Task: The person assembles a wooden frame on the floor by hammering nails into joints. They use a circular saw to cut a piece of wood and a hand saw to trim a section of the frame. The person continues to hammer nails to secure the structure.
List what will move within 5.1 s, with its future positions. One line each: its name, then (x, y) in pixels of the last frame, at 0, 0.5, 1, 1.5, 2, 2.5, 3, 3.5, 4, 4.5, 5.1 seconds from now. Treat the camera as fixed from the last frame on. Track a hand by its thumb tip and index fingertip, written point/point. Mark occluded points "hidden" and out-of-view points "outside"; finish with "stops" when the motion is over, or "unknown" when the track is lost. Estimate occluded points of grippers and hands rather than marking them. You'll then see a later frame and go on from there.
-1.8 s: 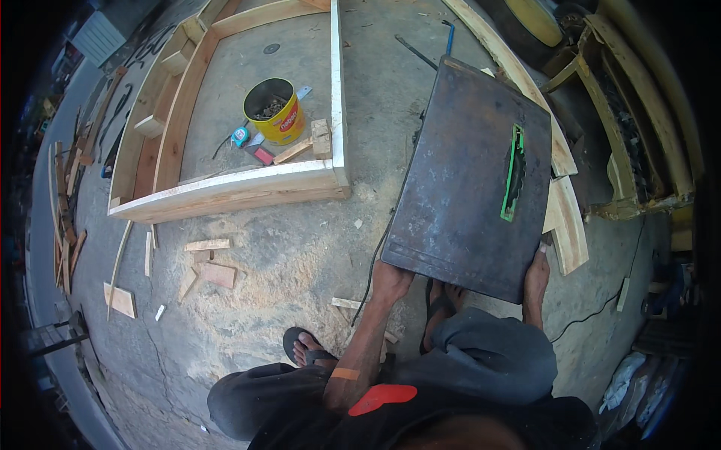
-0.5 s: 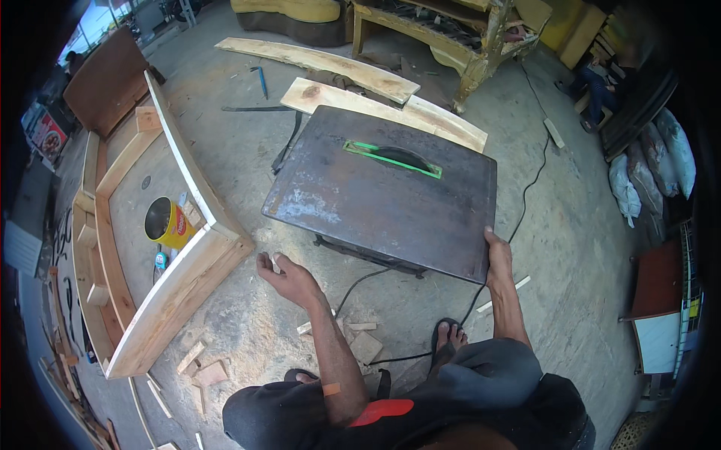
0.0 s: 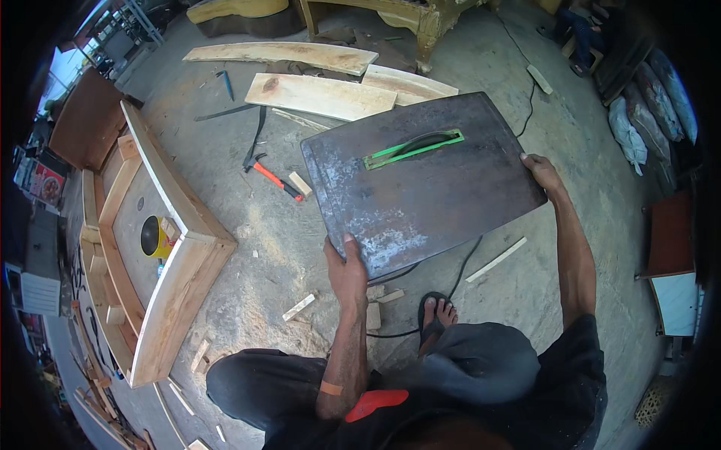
portable table saw with dark metal top: (419, 182) (476, 147) (475, 146) (535, 175) (513, 152) (525, 144) (507, 146) stops
left hand: (346, 237)/(331, 235) (465, 212)/(446, 199) (396, 163)/(392, 155) (445, 89)/(434, 79) (249, 174)/(249, 177) (265, 210)/(267, 214) (294, 199)/(293, 193) (293, 203)/(297, 195) (170, 243)/(174, 237) (195, 229)/(183, 240) (104, 337)/(102, 336)
right hand: (523, 155)/(521, 162) (567, 166)/(566, 166) (561, 173)/(559, 186) (532, 260)/(525, 262) (489, 197)/(498, 199) (479, 160)/(492, 164) (445, 227)/(446, 221) (325, 301)/(319, 286) (280, 313)/(293, 314) (290, 318)/(296, 318) (302, 294)/(311, 299)

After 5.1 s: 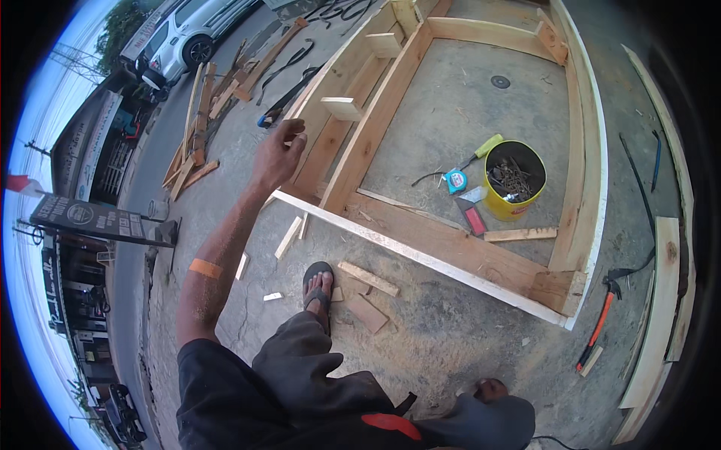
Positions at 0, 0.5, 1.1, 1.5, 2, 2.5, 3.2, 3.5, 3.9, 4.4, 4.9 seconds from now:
hand saw with blue handle: (285, 101) (285, 101) (253, 114) (192, 79) (566, 177) (568, 349) (533, 390) (584, 338) (587, 334) (525, 355) (530, 385)
left hand: (302, 134)/(300, 123) (258, 130)/(254, 129) (265, 124)/(259, 125) (210, 104)/(219, 110) (514, 326)/(530, 336) (484, 341)/(486, 335) (388, 198)/(382, 194) (397, 199)/(391, 192) (402, 201)/(396, 192) (388, 207)/(382, 198) (385, 205)/(382, 193)
right hand: (483, 381)/(477, 387) (514, 389)/(510, 398) (495, 419)/(487, 426) (539, 404)/(533, 406) (561, 390)/(582, 327) (564, 416)/(577, 397) (529, 428)/(544, 407) (551, 399)/(564, 376) (555, 392)/(571, 371) (509, 429)/(515, 412) (507, 442)/(524, 419)

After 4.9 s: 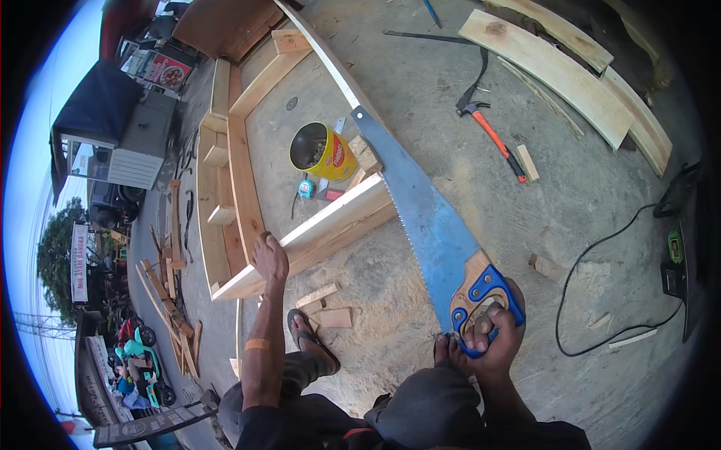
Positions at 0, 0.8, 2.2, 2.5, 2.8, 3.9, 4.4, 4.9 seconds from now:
hand saw with blue handle: (437, 234) (423, 213) (429, 232) (415, 164) (413, 141) (435, 210) (417, 145) (421, 208)
left hand: (269, 236)/(268, 232) (268, 232)/(263, 226) (269, 238)/(265, 230) (275, 229)/(270, 222) (275, 226)/(269, 219) (279, 230)/(260, 220) (280, 225)/(261, 215) (269, 230)/(254, 221)
right hand: (488, 294)/(486, 263) (472, 266)/(469, 238) (478, 292)/(469, 258) (458, 238)/(455, 211) (458, 220)/(455, 189) (494, 258)/(485, 247) (475, 220)/(472, 224) (479, 273)/(470, 247)

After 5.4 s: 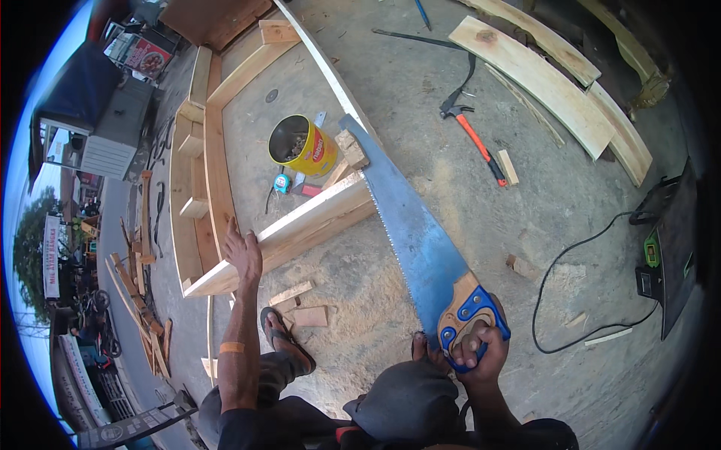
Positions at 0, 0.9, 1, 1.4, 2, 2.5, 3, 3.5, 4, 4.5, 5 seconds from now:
hand saw with blue handle: (422, 247) (405, 160) (404, 146) (405, 160) (401, 204) (401, 131) (402, 202) (415, 228) (410, 152) (418, 156) (435, 221)
left hand: (249, 232)/(230, 218) (250, 218)/(229, 206) (248, 219)/(229, 209) (242, 224)/(226, 214) (241, 221)/(225, 214) (242, 213)/(236, 208) (232, 224)/(233, 219) (235, 227)/(225, 222) (239, 217)/(228, 212) (233, 226)/(226, 217) (230, 233)/(215, 224)
right hand: (480, 309)/(464, 278) (457, 238)/(450, 210) (445, 223)/(440, 200) (441, 238)/(440, 209) (443, 258)/(445, 227) (441, 196)/(441, 167) (450, 271)/(444, 241) (453, 290)/(448, 263) (454, 215)/(452, 220) (461, 221)/(461, 231) (476, 285)/(475, 283)

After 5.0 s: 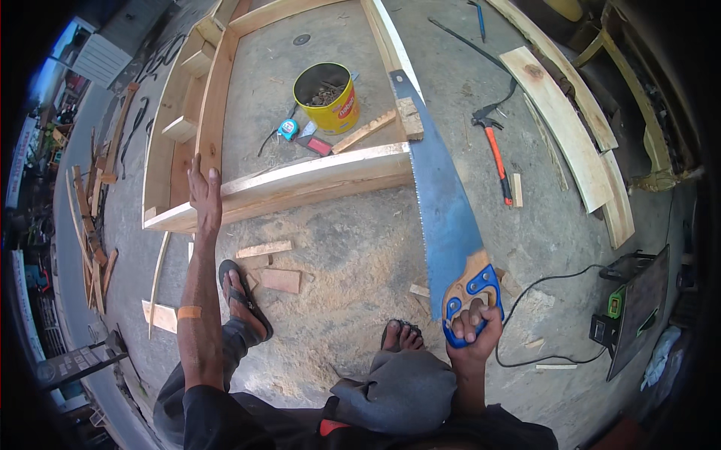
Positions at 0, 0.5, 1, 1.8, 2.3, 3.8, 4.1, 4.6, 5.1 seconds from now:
hand saw with blue handle: (448, 216) (454, 190) (505, 172) (567, 273) stops
claw hammer with orange handle: (497, 156) (497, 156) (497, 156) (497, 156) (503, 154) (529, 242) (517, 230) (519, 241) (506, 225)
black rubber strap: (509, 74) (509, 74) (509, 74) (509, 74) (509, 74) (524, 83) (526, 84) (525, 96) (525, 96)
left hand: (224, 163)/(207, 149) (226, 161)/(206, 147) (201, 170)/(196, 159) (424, 111)/(386, 100) (297, 126)/(294, 123) (492, 118)/(495, 117) (491, 116)/(492, 116) (501, 104)/(501, 97) (489, 145)/(493, 141)
right hand: (483, 287)/(483, 285) (490, 265)/(481, 249) (544, 281)/(559, 240) (510, 311)/(525, 300) (502, 178)/(512, 167) (526, 245)/(532, 238) (514, 236)/(520, 228) (513, 241)/(518, 234) (504, 229)/(511, 220)

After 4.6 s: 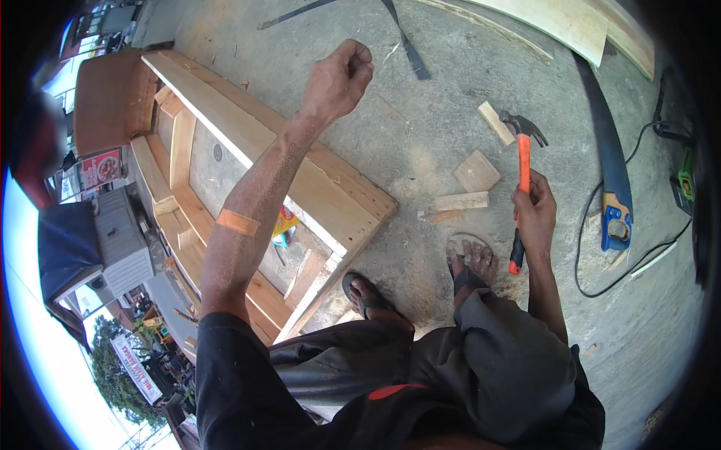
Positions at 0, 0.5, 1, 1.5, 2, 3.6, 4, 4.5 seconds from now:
claw hammer with orange handle: (524, 180) (498, 180) (481, 175) (402, 189) (409, 182) (380, 163) (381, 177) (452, 5)
small metal nail: hidden (415, 91) (335, 175) (335, 190) (340, 191) (336, 194) (336, 194) hidden
left hand: (363, 70)/(357, 60) (411, 100)/(411, 90) (342, 159)/(342, 152) (337, 184)/(333, 180) (338, 192)/(334, 185) (304, 204)/(292, 178) (305, 204)/(292, 188) (307, 209)/(291, 201)
right hand: (515, 192)/(518, 171) (494, 193)/(497, 170) (476, 195)/(477, 169) (412, 213)/(412, 184) (410, 215)/(415, 181) (398, 164)/(384, 139) (404, 177)/(391, 150) (426, 134)/(426, 112)

